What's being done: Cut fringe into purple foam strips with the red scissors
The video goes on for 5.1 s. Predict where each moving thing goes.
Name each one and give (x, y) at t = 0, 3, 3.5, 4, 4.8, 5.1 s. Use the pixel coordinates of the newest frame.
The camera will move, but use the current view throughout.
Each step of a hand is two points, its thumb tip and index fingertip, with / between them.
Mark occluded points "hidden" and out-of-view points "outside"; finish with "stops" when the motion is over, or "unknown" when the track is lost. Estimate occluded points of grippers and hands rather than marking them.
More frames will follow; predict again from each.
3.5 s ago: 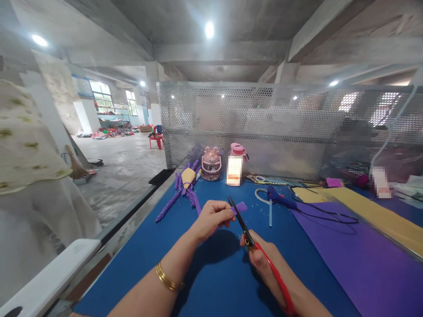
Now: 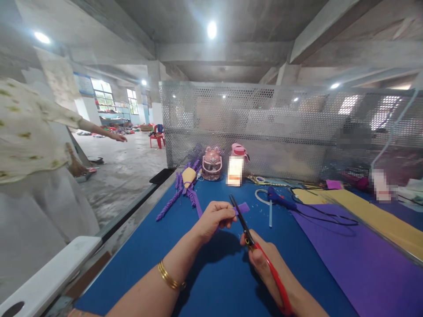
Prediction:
purple foam strip: (241, 209) (242, 209) (242, 209) (235, 200) (240, 205) (240, 205)
left hand: (237, 212)/(235, 221) (237, 212)/(236, 223) (238, 212)/(236, 222) (232, 203)/(233, 213) (236, 209)/(235, 218) (237, 209)/(235, 218)

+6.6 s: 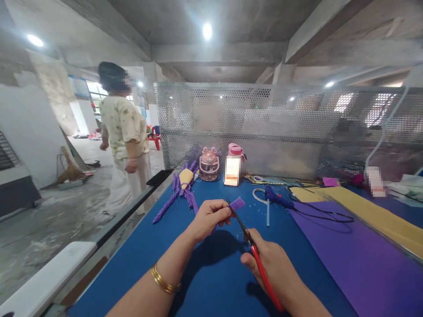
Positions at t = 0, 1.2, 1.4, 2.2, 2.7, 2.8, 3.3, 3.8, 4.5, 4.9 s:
right hand: (241, 258)/(243, 243) (241, 259)/(244, 245) (234, 261)/(244, 244) (235, 252)/(245, 244) (231, 259)/(245, 242) (232, 258)/(245, 243) (235, 252)/(245, 244) (236, 256)/(243, 244) (231, 264)/(245, 244) (234, 259)/(244, 245)

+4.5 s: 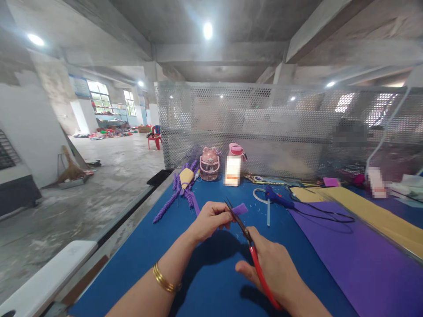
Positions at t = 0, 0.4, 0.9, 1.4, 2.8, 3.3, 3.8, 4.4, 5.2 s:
right hand: (231, 263)/(245, 244) (234, 259)/(244, 245) (248, 254)/(242, 249) (255, 246)/(242, 251) unknown

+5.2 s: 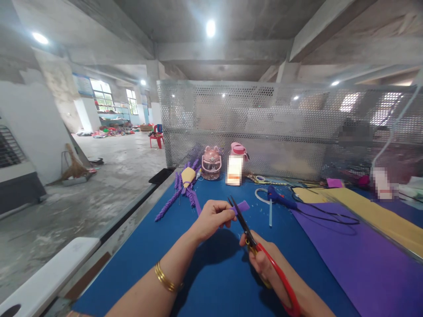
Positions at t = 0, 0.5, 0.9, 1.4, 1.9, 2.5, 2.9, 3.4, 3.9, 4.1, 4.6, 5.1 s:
right hand: (254, 249)/(241, 248) (252, 249)/(241, 248) (256, 249)/(242, 249) (256, 248)/(242, 249) (254, 252)/(242, 247) (242, 261)/(244, 243) (238, 261)/(244, 242) (242, 260)/(246, 244) (244, 256)/(245, 244) (242, 255)/(246, 243) (242, 257)/(246, 244) (236, 255)/(247, 244)

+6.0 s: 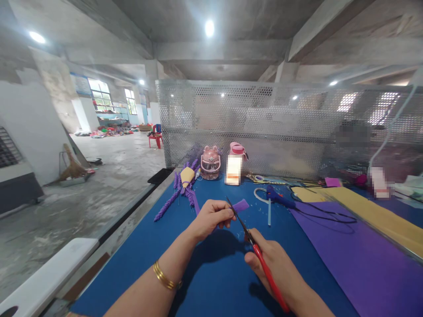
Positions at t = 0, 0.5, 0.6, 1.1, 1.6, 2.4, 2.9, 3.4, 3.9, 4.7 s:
right hand: (245, 256)/(243, 245) (254, 251)/(243, 249) (253, 252)/(242, 248) (254, 246)/(242, 249) (255, 245)/(242, 250) (251, 251)/(241, 245) (237, 260)/(243, 242) (236, 256)/(245, 244) (240, 258)/(245, 244) (241, 251)/(246, 244)

